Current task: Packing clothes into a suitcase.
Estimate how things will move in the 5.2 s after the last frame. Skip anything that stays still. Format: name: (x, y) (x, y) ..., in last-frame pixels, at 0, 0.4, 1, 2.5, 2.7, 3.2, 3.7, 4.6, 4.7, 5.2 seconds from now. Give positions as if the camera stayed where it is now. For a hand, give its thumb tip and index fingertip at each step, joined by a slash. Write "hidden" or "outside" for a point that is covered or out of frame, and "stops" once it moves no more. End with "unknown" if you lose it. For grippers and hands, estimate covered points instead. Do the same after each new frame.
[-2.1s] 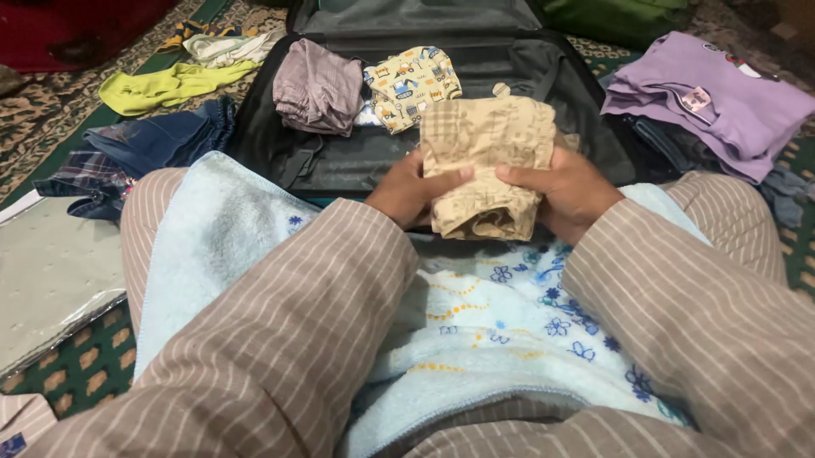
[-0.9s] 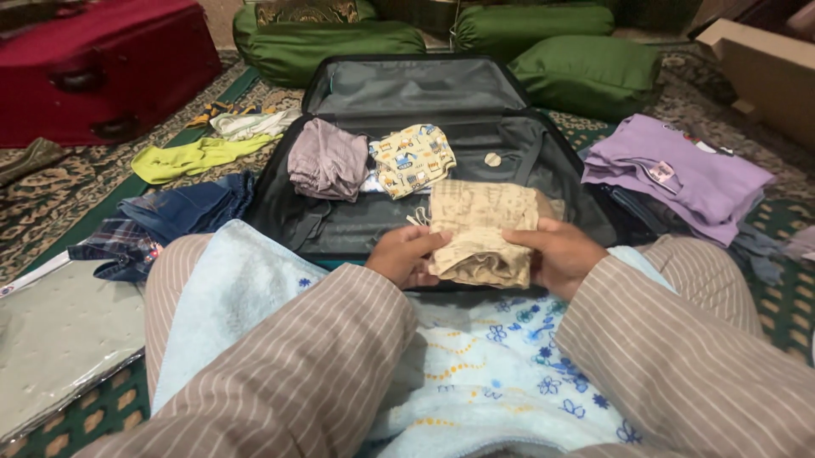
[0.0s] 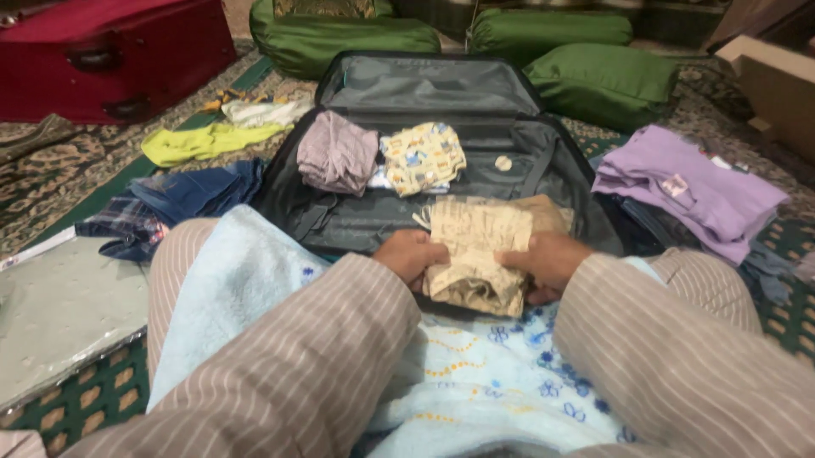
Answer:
beige patterned shorts: (479, 254) (485, 243) (480, 245) (583, 157) (607, 142) (640, 159) (633, 145) (649, 146) stops
tan cargo pants: (545, 214) (545, 214) (545, 214) (545, 214) (545, 214) (545, 214) (545, 214) (545, 214) (545, 214) (487, 219)
left hand: (446, 256)/(442, 258) (453, 235)/(447, 246) (452, 236)/(438, 243) (478, 231)/(464, 244) (478, 233)/(459, 248) (474, 235)/(461, 248) (472, 241)/(456, 255) (454, 242)/(442, 255) (452, 237)/(443, 249) (452, 242)/(440, 249)
right hand: (499, 256)/(509, 268) (501, 248)/(497, 248) (498, 248)/(497, 253) (603, 176)/(600, 170) (629, 160)/(622, 159) (659, 178)/(662, 182) (572, 184)/(597, 153) (532, 187)/(550, 151) (504, 209)/(513, 176) (523, 229)/(534, 206)

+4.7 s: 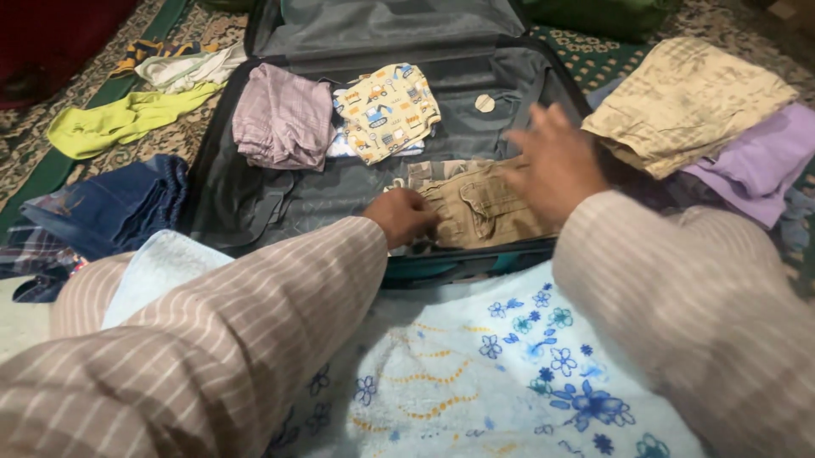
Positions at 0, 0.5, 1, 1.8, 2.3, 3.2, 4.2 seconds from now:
tan cargo pants: (486, 207) (481, 202) (490, 195) (412, 214) (424, 232) (521, 142) (470, 152)
left hand: (439, 216)/(431, 230) (440, 223)/(427, 231) (439, 214)/(423, 217) (403, 150)/(418, 163) (385, 141)/(424, 159) (371, 180)/(359, 165) (423, 172)/(425, 177)
right hand: (498, 178)/(507, 132) (523, 196)/(535, 164) (518, 179)/(539, 142) (407, 227)/(406, 170) (446, 199)/(479, 150) (641, 82)/(641, 42) (487, 141)/(485, 123)

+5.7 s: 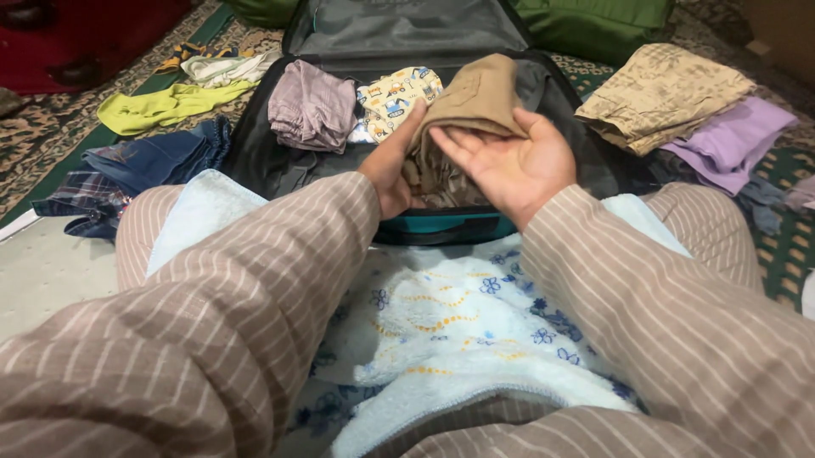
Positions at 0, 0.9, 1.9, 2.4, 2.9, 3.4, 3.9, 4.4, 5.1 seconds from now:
tan cargo pants: (474, 108) (469, 146) (456, 169) (474, 164) (437, 153) (438, 157) (426, 177) (445, 166) (449, 159)
left hand: (418, 100)/(453, 132) (387, 147)/(391, 137) (386, 132)/(402, 134) (385, 137)/(395, 143) (382, 145)/(390, 158) (380, 143)/(395, 139) (400, 155)/(407, 158) (391, 109)/(417, 120) (399, 137)/(408, 135)
right hand: (517, 107)/(469, 97) (548, 139)/(533, 138) (509, 161)/(513, 124) (544, 156)/(543, 139) (506, 160)/(472, 137) (507, 167)/(481, 150) (474, 193)/(456, 179) (477, 155)/(458, 167) (482, 155)/(462, 162)

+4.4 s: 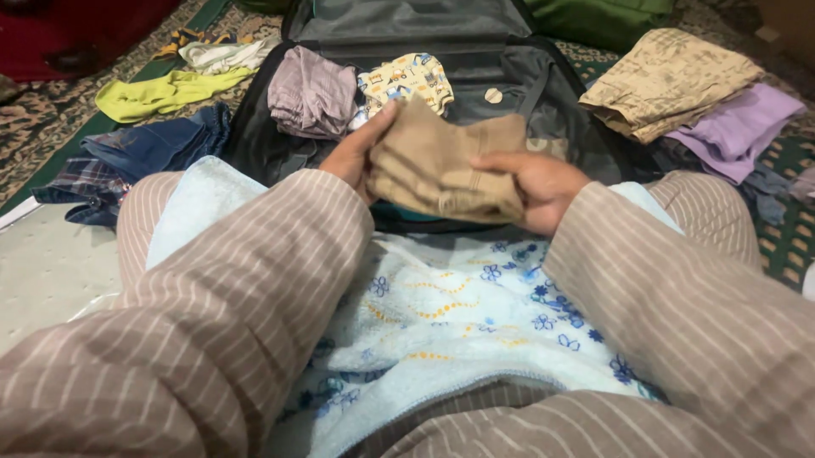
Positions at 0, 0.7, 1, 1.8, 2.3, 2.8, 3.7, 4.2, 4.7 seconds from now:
tan cargo pants: (446, 165) (448, 159) (450, 172) (458, 177) (452, 214) (483, 180) (630, 148) (740, 187) (794, 200)
left hand: (390, 107)/(417, 119) (399, 136)/(408, 134) (410, 141)/(421, 136) (397, 149)/(415, 149) (417, 158)/(431, 155) (429, 148)/(431, 146) (588, 142)/(568, 121) (699, 181)/(689, 168) (750, 188)/(733, 178)
right hand: (478, 155)/(459, 167) (483, 155)/(463, 161) (478, 171)/(451, 178) (503, 175)/(468, 172) (460, 192)/(447, 191) (500, 174)/(486, 158) (643, 140)/(622, 132) (764, 190)/(730, 189) outside/(786, 198)

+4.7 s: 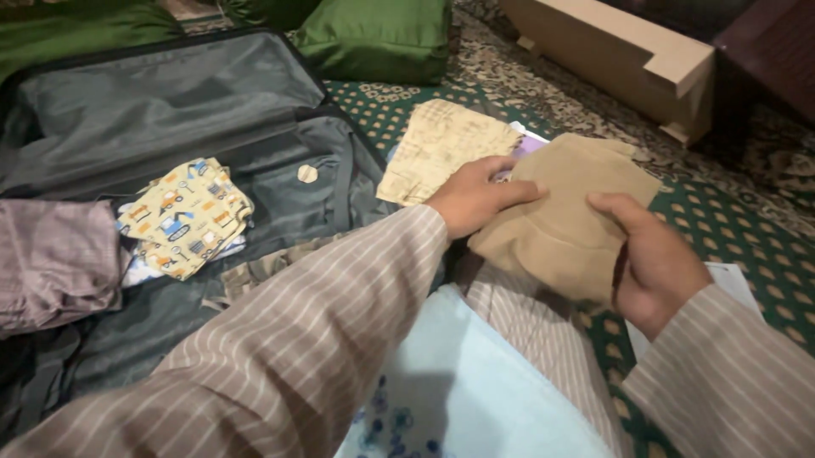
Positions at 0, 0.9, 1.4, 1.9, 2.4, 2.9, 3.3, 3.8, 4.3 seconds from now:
tan cargo pants: (567, 219) (593, 269) (558, 278) stops
camouflage pants: (274, 267) (274, 267) (274, 267) (274, 267) (278, 282) (283, 277) (97, 317) (109, 223) (78, 254)
left hand: (540, 192)/(529, 174) (542, 211)/(539, 176) (426, 178)/(420, 158) (266, 244)/(263, 229) (260, 283)/(252, 271) (249, 281)/(246, 275) (178, 196)/(240, 232) (124, 175)/(137, 160) (103, 185)/(134, 159)
right hand: (594, 197)/(570, 189) (631, 239)/(638, 233) (491, 158)/(494, 138) (347, 207)/(350, 191) (318, 257)/(333, 224) (358, 231)/(375, 233) (247, 227)/(220, 192) (211, 189)/(259, 162) (221, 237)/(248, 220)

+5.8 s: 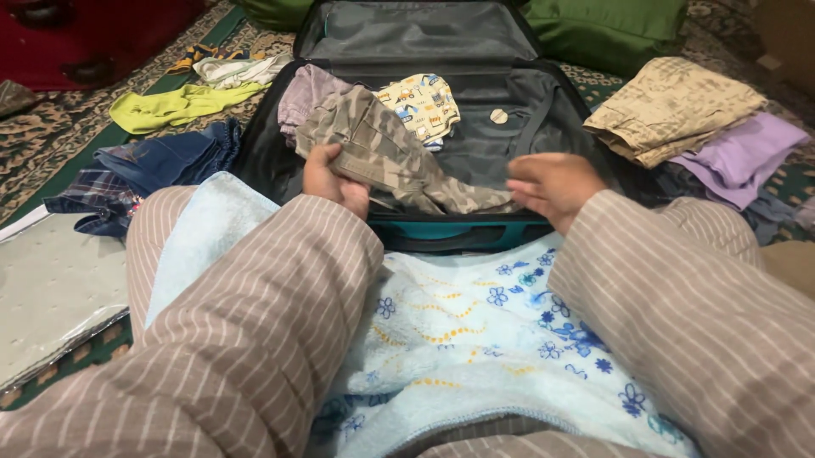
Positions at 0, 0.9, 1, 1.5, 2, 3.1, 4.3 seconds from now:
camouflage pants: (382, 153) (467, 133) (472, 122) (499, 102) (472, 103) (441, 155) (461, 174)
left hand: (335, 146)/(344, 125) (392, 132)/(434, 140) (396, 133)/(434, 135) (405, 133)/(413, 135) (392, 112)/(446, 140) (408, 140)/(432, 133) (404, 144)/(393, 143)
right hand: (515, 163)/(514, 164) (428, 172)/(455, 172) (447, 157)/(454, 155) (530, 104)/(504, 102) (490, 101)/(456, 102) (495, 132)/(468, 157) (520, 179)/(493, 168)

